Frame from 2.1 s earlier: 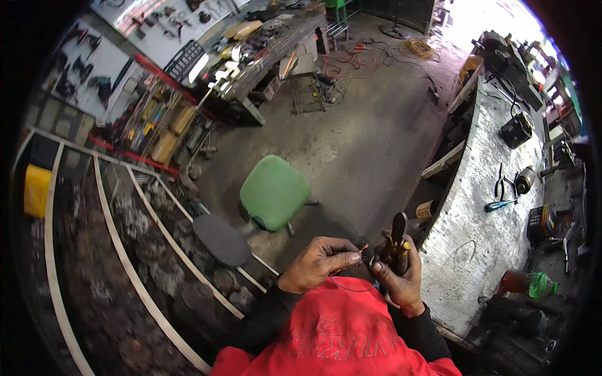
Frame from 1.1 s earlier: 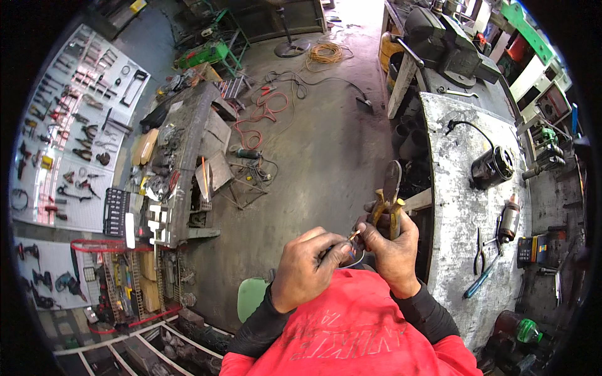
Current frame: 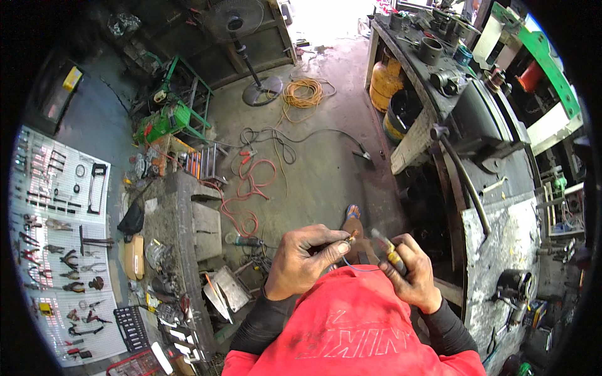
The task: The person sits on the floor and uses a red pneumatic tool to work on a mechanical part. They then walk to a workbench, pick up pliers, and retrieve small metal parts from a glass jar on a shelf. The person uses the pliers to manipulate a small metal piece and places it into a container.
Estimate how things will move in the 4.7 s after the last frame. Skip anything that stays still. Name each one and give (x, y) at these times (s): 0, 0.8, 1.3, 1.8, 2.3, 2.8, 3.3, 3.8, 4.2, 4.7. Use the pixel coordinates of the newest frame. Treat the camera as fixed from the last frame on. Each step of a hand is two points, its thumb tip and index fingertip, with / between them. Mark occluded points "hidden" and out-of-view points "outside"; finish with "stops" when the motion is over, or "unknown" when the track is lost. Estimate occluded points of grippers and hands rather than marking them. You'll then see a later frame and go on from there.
yellow-handled cutting pliers: (391, 252) (368, 108) (342, 71) (343, 63) (356, 66) (374, 58) (367, 46) (371, 46) (373, 47) (365, 52)
small metal part with blue wire: (349, 241) (351, 97) (330, 55) (333, 47) (347, 50) (357, 45) (357, 50) (357, 46) (360, 44) (357, 48)
left hand: (344, 246)/(347, 236) (342, 92)/(345, 88) (321, 47)/(325, 44) (325, 38)/(329, 35) (340, 44)/(342, 44) (349, 45)/(350, 44) (350, 49)/(351, 49) (352, 45)/(353, 43) (355, 44)/(357, 43) (357, 46)/(359, 47)
right hand: (381, 266)/(389, 254) (375, 124)/(377, 108) (339, 81)/(349, 73) (340, 72)/(349, 66) (351, 75)/(359, 68) (360, 62)/(365, 61) (361, 55)/(364, 45) (361, 54)/(367, 44) (361, 52)/(365, 45) (359, 59)/(363, 50)

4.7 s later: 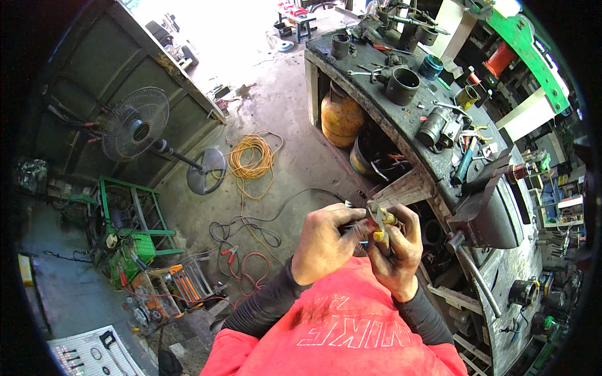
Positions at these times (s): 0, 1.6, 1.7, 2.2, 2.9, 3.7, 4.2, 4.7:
yellow-handled cutting pliers: (379, 223) (395, 214) (392, 214) (384, 208) (383, 206) (375, 201) (371, 198) (367, 194)
small metal part with blue wire: (365, 220) (378, 215) (378, 215) (371, 205) (371, 197) (366, 195) (363, 192) (359, 183)
left hand: (369, 224)/(368, 216) (370, 224)/(371, 216) (371, 224)/(372, 216) (368, 214)/(372, 201) (368, 213)/(373, 199) (357, 212)/(363, 190) (357, 202)/(361, 188) (354, 190)/(355, 180)
right hand: (374, 240)/(379, 227) (382, 243)/(382, 222) (380, 245)/(380, 221) (370, 241)/(370, 217) (367, 239)/(369, 215) (358, 234)/(361, 211) (358, 227)/(362, 204) (353, 216)/(359, 196)

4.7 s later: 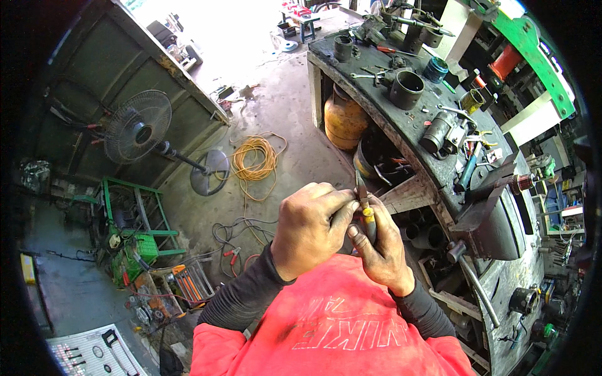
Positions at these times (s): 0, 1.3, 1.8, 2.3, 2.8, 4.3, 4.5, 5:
yellow-handled cutting pliers: (365, 207) (366, 224) (364, 231) (366, 228) (366, 226) (365, 216) (364, 220) (358, 226)
small metal part with blue wire: (357, 196) (341, 211) (348, 221) (351, 215) (353, 211) (352, 192) (350, 199) (346, 205)
left hand: (351, 204)/(353, 194) (331, 216)/(334, 210) (337, 226)/(338, 218) (337, 222)/(340, 211) (339, 217)/(342, 206) (338, 199)/(341, 187) (337, 206)/(341, 192) (333, 213)/(339, 200)
right hand: (350, 229)/(357, 209) (363, 250)/(368, 225) (366, 256)/(373, 232) (364, 252)/(373, 229) (365, 249)/(371, 228) (361, 251)/(368, 223) (363, 250)/(370, 225) (358, 255)/(370, 234)

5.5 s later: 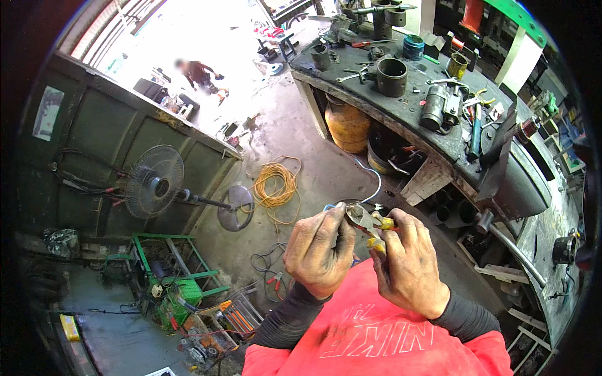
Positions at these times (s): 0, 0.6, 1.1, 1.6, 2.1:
left hand: (340, 218)/(338, 204) (338, 212)/(334, 198) stops
right hand: (378, 256)/(384, 231) (379, 255)/(383, 227) (386, 253)/(383, 217) (382, 257)/(386, 227) (388, 257)/(386, 231)

